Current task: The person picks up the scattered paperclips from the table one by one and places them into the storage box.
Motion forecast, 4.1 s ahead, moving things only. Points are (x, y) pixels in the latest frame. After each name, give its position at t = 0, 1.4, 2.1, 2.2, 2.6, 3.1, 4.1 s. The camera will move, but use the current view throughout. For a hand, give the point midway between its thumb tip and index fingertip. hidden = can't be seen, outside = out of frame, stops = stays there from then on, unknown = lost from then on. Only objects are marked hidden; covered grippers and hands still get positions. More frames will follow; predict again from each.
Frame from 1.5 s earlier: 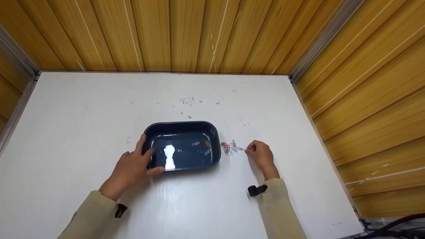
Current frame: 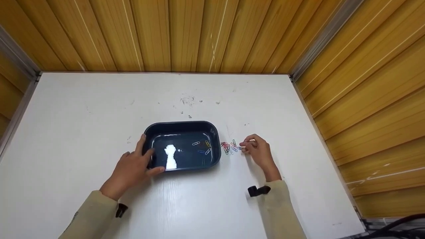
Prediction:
white paperclip: (241, 146) (229, 141) (220, 144) (217, 145) (205, 154) stops
right hand: (248, 145) (232, 143) (224, 145) (223, 144) (224, 141) (238, 139) (244, 151)

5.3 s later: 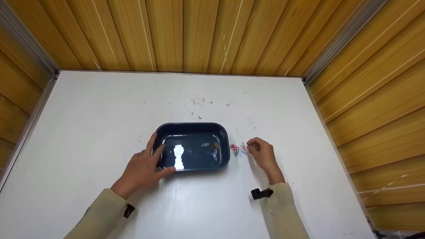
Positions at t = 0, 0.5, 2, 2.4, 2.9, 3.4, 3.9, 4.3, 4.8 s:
red paperclip: (248, 146) (245, 144) (236, 143) (232, 142) (229, 142) (224, 144) (213, 147) stops
right hand: (251, 148) (249, 146) (240, 143) (235, 142) (232, 143) (228, 145) (229, 143) (238, 143) (248, 146)

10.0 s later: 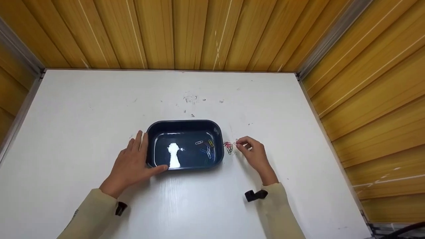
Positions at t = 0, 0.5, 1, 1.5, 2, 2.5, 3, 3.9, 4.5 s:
white paperclip: hidden (235, 153) (233, 153) (233, 152) (234, 147) (233, 145) (230, 143) (224, 141) (219, 142)
right hand: (240, 146) (239, 152) (237, 153) (238, 154) (238, 150) (237, 147) (234, 145) (227, 142) (222, 142)

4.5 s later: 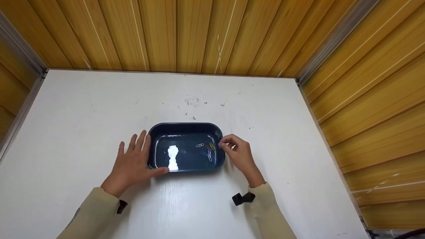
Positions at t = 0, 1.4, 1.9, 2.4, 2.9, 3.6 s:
white paperclip: (220, 145) (200, 151) stops
right hand: (223, 145) (234, 145) (239, 153) (237, 155) (238, 155) (238, 151)

